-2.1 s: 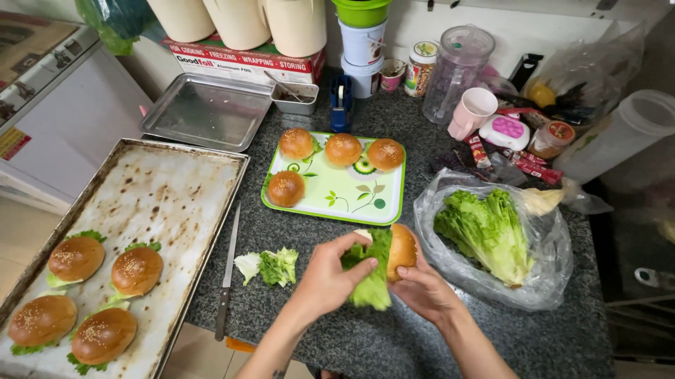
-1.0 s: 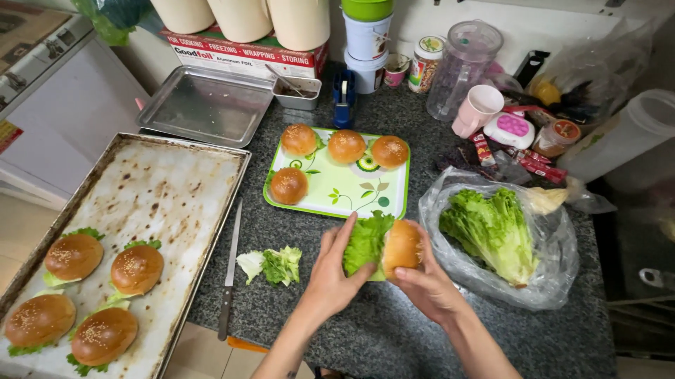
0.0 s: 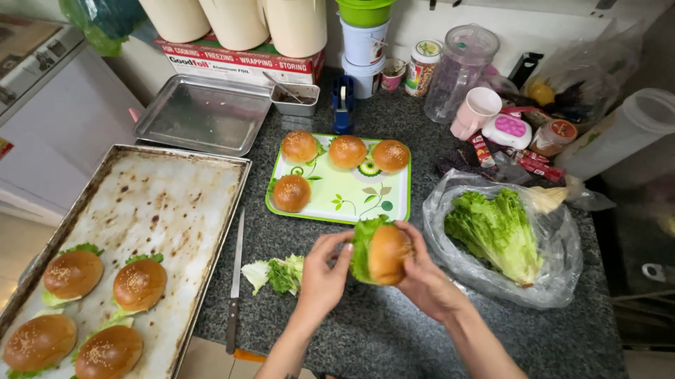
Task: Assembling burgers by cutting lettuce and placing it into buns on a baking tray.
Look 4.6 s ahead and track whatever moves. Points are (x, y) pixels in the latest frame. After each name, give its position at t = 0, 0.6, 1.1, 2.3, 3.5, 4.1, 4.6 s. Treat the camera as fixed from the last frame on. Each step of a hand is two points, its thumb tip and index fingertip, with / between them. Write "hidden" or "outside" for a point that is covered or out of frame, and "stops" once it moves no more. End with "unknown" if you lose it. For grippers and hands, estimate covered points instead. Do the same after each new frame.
sesame burger bun: (388, 255) (346, 242) (334, 196) stops
folded green lettuce piece: (362, 251) (325, 232) (338, 181) (354, 187) stops
head of lettuce: (497, 233) (497, 233) (497, 233) (497, 233) (504, 229) (499, 218) (499, 228)
large green lettuce leaf: hidden hidden hidden hidden (480, 223) (517, 264) (458, 246)
left hand: (350, 249)/(355, 236) (306, 238)/(310, 223) (280, 211)/(283, 202) (380, 240)/(381, 228) (476, 251)/(484, 244) (526, 262)/(506, 244) (486, 312)/(480, 278)
right hand: (405, 266)/(398, 221) (355, 236)/(366, 209) (328, 187)/(362, 178) (492, 238)/(504, 229) (521, 278)/(530, 271) (529, 263)/(535, 256) (452, 263)/(436, 260)

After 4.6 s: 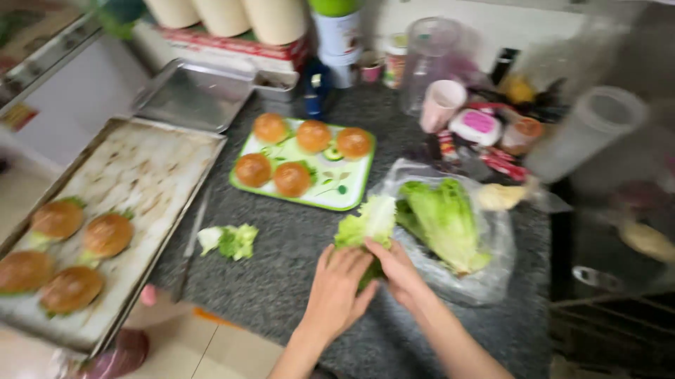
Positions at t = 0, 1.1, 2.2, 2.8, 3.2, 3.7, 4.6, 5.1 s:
long knife with dark handle: (193, 240) hidden (273, 304) (239, 281) (258, 234) (285, 225) (287, 258) (298, 312)
large green lettuce leaf: (369, 226) (254, 260) (262, 264) (285, 269) (279, 266) (289, 266) (276, 267) (274, 271)
left hand: (374, 287)/(373, 255) (181, 298)/(180, 296) (241, 377)/(233, 364) (209, 329)/(208, 326) (249, 285)/(243, 296) (281, 274)/(271, 287) (257, 321)/(253, 320) (280, 370)/(272, 374)
right hand: (369, 244)/(359, 241) (269, 264)/(268, 257) (262, 277)/(266, 257) (284, 267)/(296, 235) (281, 255)/(289, 253) (299, 273)/(310, 243) (291, 290)/(285, 273) (289, 293)/(287, 278)

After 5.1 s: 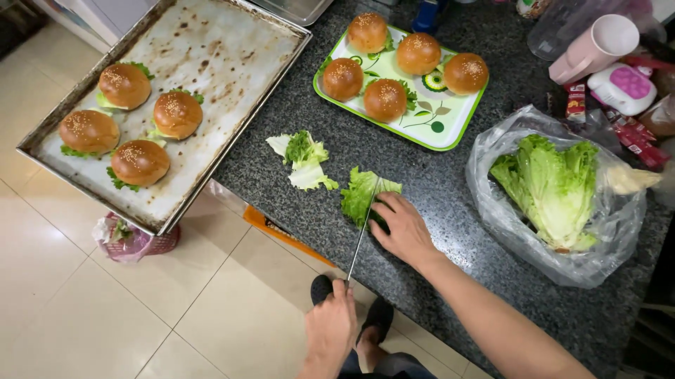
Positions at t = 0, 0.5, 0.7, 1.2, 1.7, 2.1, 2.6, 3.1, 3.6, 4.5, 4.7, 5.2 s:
sesame burger bun: (465, 74) (465, 74) (465, 74) (465, 74) (465, 74) (465, 74) (465, 74) (464, 66) (465, 54) (401, 91) (417, 95) (394, 115)
long knife with dark handle: (359, 242) (361, 237) (360, 234) (351, 256) (280, 210) (274, 138) (275, 95) stops
large green lettuce leaf: (364, 197) (364, 196) (363, 196) (358, 201) (354, 199) (353, 203) (340, 137) (354, 141) (352, 135) stops
left hand: (349, 294)/(339, 296) (349, 286)/(339, 283) (350, 280)/(339, 280) (338, 311)/(325, 305) (289, 257)/(275, 257) (267, 181)/(256, 177) (342, 138)/(341, 121) (347, 142)/(357, 135) (347, 101)/(355, 86) (373, 51)/(386, 57) (371, 49)/(375, 34) (345, 94)/(350, 87)
right hand: (374, 224)/(374, 208) (374, 224)/(373, 210) (373, 224)/(373, 209) (372, 224)/(372, 207) (390, 211)/(393, 195) (369, 193)/(378, 184) (363, 131)/(368, 128) (452, 64)/(498, 81) (448, 59)/(485, 50) (393, 109)/(418, 78) (409, 99)/(423, 74) (388, 125)/(403, 96)

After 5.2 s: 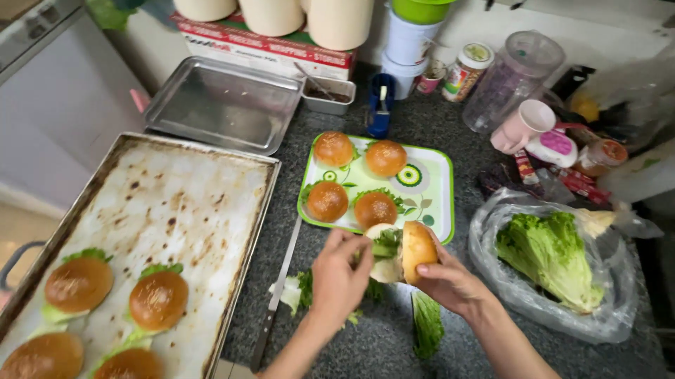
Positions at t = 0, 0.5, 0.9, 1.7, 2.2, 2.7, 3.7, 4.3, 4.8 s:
sesame burger bun: (413, 253) (405, 289) (436, 278) (457, 266) (442, 270) (434, 267) (427, 214) (431, 222) (431, 222)
large green lettuce leaf: (373, 288) (373, 288) (373, 288) (377, 270) (421, 270) (415, 267) (410, 210) (416, 210) (416, 210)
small wilted lettuce piece: (384, 244) (320, 263) (322, 285) (310, 286) stops
left hand: (368, 254)/(369, 243) (315, 280)/(319, 272) (310, 301)/(312, 281) (380, 266)/(376, 258) (414, 257)/(418, 237) (399, 265)/(389, 224) (367, 245)/(356, 219) (387, 273)/(385, 256) (421, 308)/(422, 276)
right hand: (421, 274)/(411, 226) (428, 309)/(405, 259) (455, 288)/(443, 249) (473, 279)/(462, 247) (453, 285)/(431, 262) (446, 280)/(442, 239) (430, 208)/(458, 212) (452, 260)/(458, 263) (435, 321)/(434, 317)

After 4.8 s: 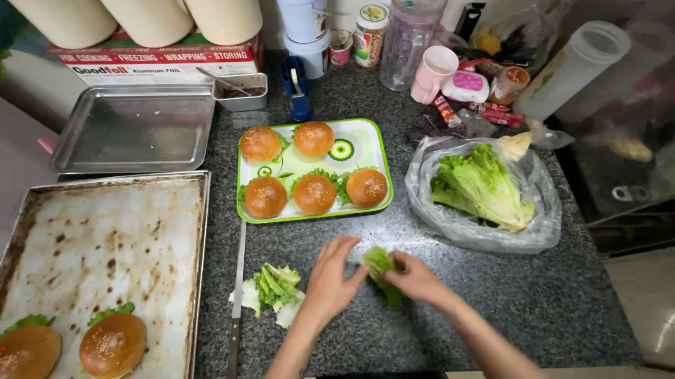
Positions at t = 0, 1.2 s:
narrow green lettuce strip: (383, 274) (304, 206)
left hand: (363, 269)/(359, 239) (298, 210)/(295, 207)
right hand: (388, 276)/(387, 273) (300, 205)/(308, 205)

